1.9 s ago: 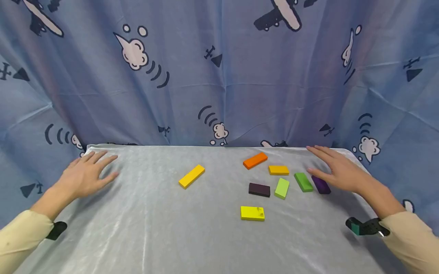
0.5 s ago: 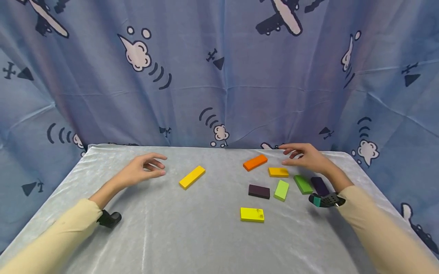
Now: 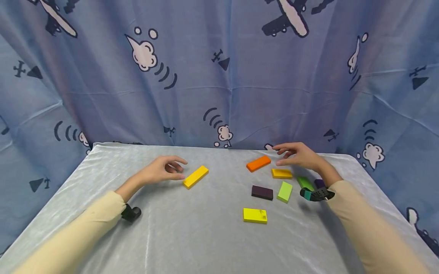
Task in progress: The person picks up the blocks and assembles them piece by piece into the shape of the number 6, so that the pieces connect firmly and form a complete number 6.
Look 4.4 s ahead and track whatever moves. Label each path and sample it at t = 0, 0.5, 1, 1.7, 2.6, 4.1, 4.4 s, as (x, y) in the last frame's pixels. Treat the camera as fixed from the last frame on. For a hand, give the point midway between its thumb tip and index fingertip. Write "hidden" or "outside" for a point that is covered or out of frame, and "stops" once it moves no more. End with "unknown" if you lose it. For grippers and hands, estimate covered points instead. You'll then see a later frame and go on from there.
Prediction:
orange rectangular block: (259, 163) (259, 163) (259, 163) (259, 163) (258, 162) (235, 157) (230, 156)
left hand: (193, 170) (199, 174) (204, 173) (210, 172) stops
right hand: (282, 156) (277, 156) (275, 157) (271, 161) (271, 160) (246, 155) (242, 155)

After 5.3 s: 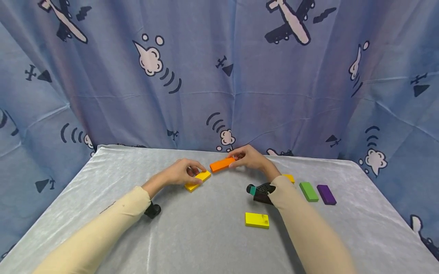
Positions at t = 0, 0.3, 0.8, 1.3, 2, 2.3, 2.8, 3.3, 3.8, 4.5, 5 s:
right hand: (236, 163) (236, 163) (234, 164) (232, 164) (236, 161) (240, 159) (249, 161) (257, 163) (267, 169) (273, 182) (277, 188)

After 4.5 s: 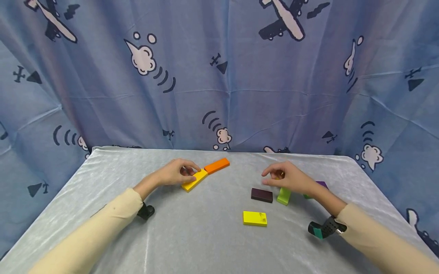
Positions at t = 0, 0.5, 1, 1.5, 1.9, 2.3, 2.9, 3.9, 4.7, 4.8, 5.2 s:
dark brown rectangular block: (262, 195) (262, 195) (262, 195) (262, 195) (262, 195) (262, 195) (260, 190) (254, 189) (240, 187) (238, 187) (234, 188)
right hand: (271, 180) (274, 186) (273, 191) (272, 195) (272, 196) (272, 195) (270, 191) (264, 190) (250, 189) (248, 188) (245, 189)

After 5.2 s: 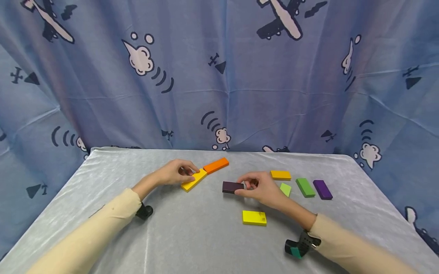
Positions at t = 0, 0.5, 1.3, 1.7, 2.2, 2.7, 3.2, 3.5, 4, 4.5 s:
dark brown rectangular block: (233, 187) (226, 188) (209, 192) (203, 191) (199, 195) stops
right hand: (244, 188) (236, 189) (220, 191) (214, 192) (208, 194) (206, 195) (205, 195) (206, 194) stops

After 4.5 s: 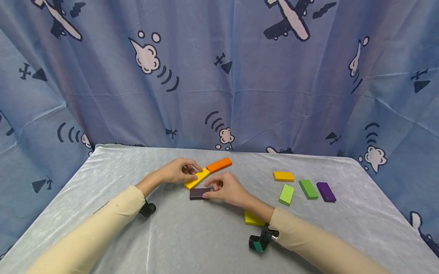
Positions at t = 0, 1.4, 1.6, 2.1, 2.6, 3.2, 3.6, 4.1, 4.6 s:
bright yellow block with a dark mark: (255, 218) (255, 218) (255, 218) (255, 218) (255, 218) (257, 218) (257, 218) (254, 216) (250, 205)
right hand: (211, 192) (255, 192) (261, 195) (269, 205) (270, 214) (269, 218) (268, 218) (266, 216) (261, 207)

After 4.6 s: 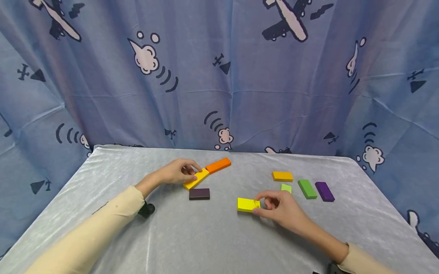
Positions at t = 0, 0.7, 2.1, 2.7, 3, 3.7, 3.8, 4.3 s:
bright yellow block with a dark mark: (249, 205) (238, 200) (228, 195) (225, 194) (223, 194) stops
right hand: (261, 207) (249, 201) (239, 196) (236, 196) (233, 196) stops

